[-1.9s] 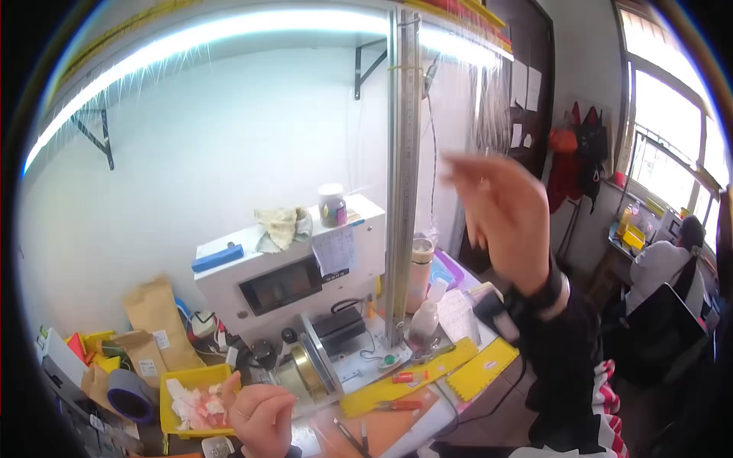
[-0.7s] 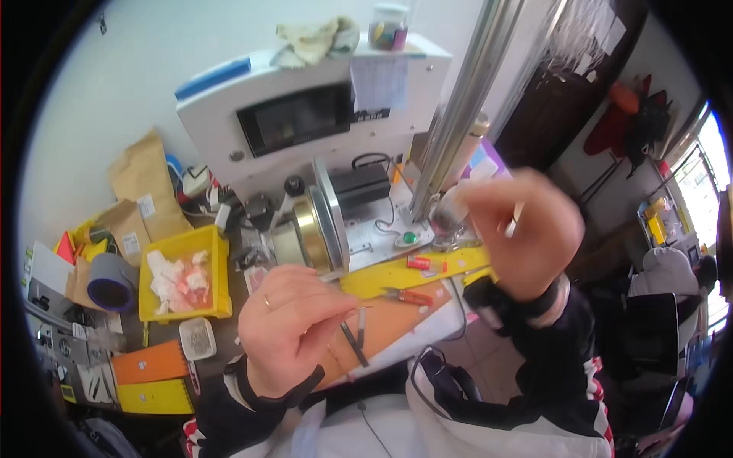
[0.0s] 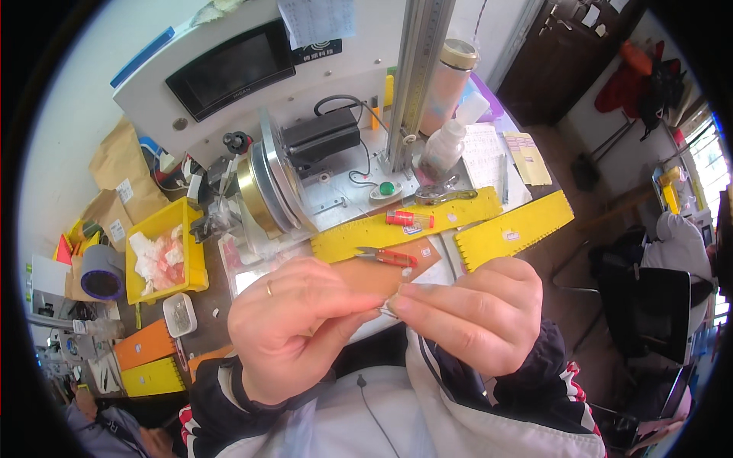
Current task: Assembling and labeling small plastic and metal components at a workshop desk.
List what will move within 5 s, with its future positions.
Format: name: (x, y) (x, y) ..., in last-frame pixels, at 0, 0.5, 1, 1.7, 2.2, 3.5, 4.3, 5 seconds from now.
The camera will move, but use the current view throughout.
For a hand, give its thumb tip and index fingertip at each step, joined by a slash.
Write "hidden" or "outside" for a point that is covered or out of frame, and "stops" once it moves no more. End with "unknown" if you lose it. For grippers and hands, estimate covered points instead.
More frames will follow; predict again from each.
light blue-grey pen: (504, 179) (504, 179) (504, 179) (504, 179) (504, 179) (503, 191) (556, 235) (551, 235)
thin fishing line with metal hooks: (387, 309) (451, 326) (484, 376) hidden hidden hidden hidden hidden
left hand: (368, 307)/(370, 296) (351, 330)/(360, 331) (456, 379)/(480, 377) (470, 307)/(491, 276) (459, 295)/(480, 257) stops
right hand: (421, 306)/(408, 294) (546, 316)/(541, 316) (484, 386)/(493, 370) (644, 309)/(640, 306) (561, 230)/(558, 229) (498, 177)/(502, 170) (538, 219)/(538, 227) (516, 224)/(526, 236)

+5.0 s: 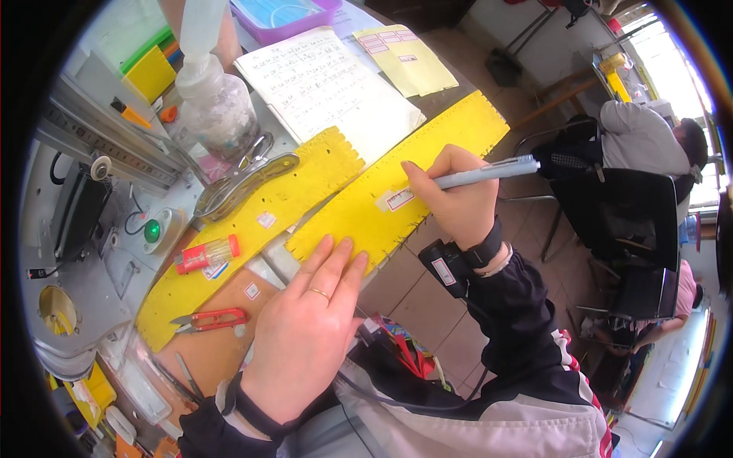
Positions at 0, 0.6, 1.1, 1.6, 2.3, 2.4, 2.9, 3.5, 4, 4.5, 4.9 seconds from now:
light blue-grey pen: (475, 175) (470, 176) (473, 177) (475, 179) (475, 179) (476, 179) (476, 181) (488, 152) (427, 59) (409, 84) (401, 89)
right hand: (405, 170)/(431, 184) (409, 168)/(431, 186) (413, 172)/(432, 188) (415, 170)/(436, 188) (416, 170)/(437, 188) (418, 170)/(439, 187) (418, 170)/(440, 190) (432, 146)/(445, 165) (362, 73)/(376, 77) (355, 94)/(375, 101) (349, 101)/(366, 103)

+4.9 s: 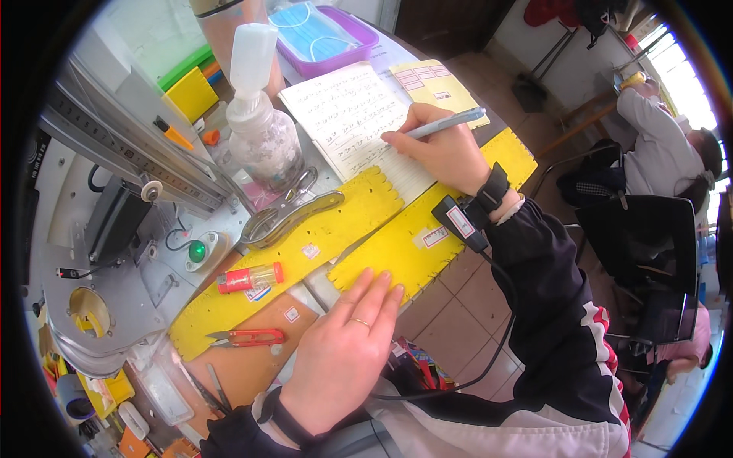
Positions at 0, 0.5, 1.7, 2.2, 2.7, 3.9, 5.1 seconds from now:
yellow notched plastic board with label: (427, 227) (427, 227) (427, 227) (469, 225) (589, 455) hidden hidden
light blue-grey pen: (436, 126) (438, 122) (565, 165) (570, 155) (690, 254) (683, 197) (484, 158)
right hand: (388, 137)/(404, 139) (389, 136)/(407, 141) (553, 137)/(550, 127) (552, 141)/(551, 129) (671, 207)/(660, 174) unknown

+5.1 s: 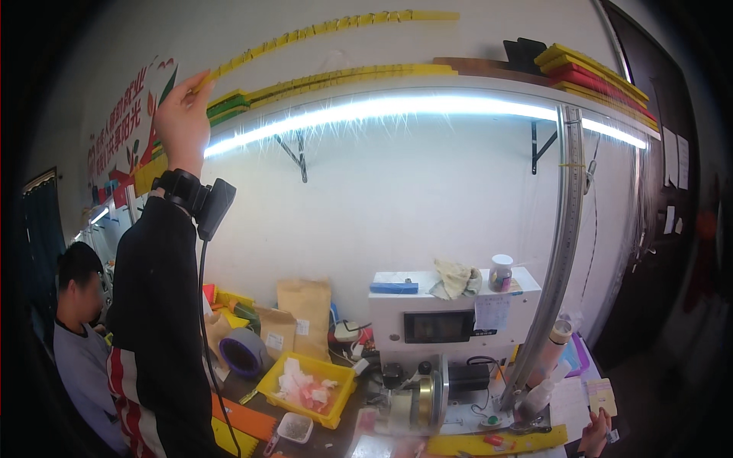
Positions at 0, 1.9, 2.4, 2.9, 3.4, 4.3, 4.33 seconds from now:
light blue-grey pen: (607, 433) hidden (619, 428) (549, 432) outside (332, 440) (330, 439)
right hand: (601, 414)/(600, 410) (586, 434)/(587, 425) (614, 414)/(615, 404) (525, 441)/(527, 445) outside outside outside

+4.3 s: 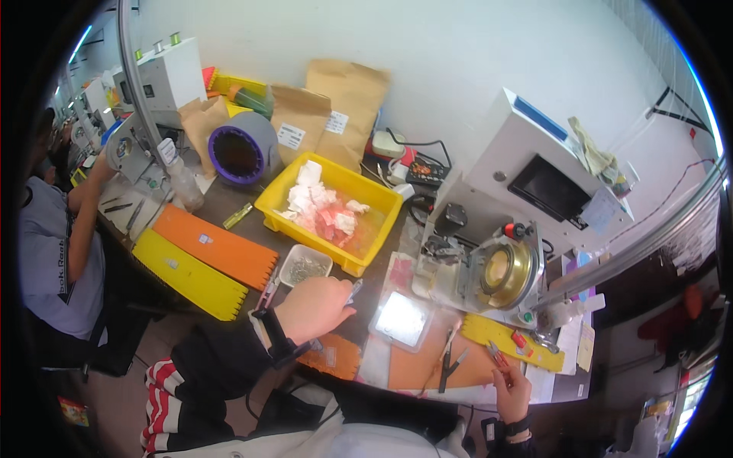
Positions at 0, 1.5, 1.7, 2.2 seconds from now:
light blue-grey pen: (352, 293) (337, 304) stops
left hand: (348, 311)/(339, 299) (334, 311)/(332, 299) (333, 305)/(333, 294) (316, 253)/(323, 254)
right hand: (496, 373)/(498, 371) (521, 379)/(537, 368) (518, 379)/(535, 369) (505, 373)/(526, 363)

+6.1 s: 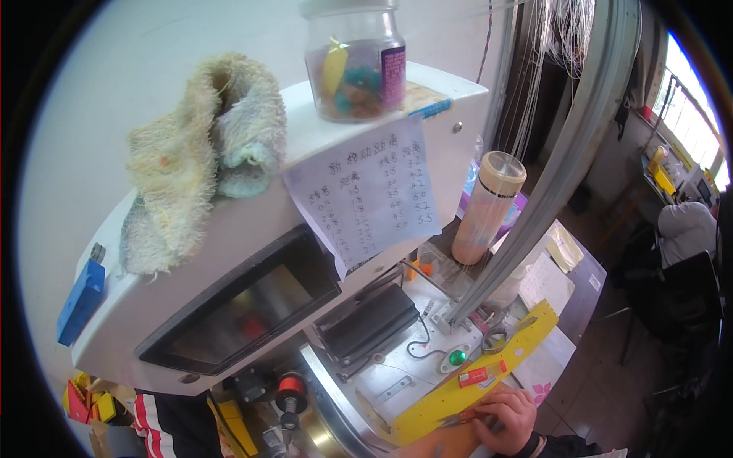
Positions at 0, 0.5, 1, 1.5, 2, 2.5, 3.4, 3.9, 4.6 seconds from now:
bunch of blue and green notched plastic boards: hidden hidden hidden (103, 373) outside outside outside outside (590, 321)
right hand: (479, 419)/(485, 409) (478, 418)/(481, 410) (476, 413)/(480, 407) (485, 405)/(486, 401) outside outside (536, 418)/(518, 414) (594, 389)/(554, 396) (624, 324)/(614, 323)

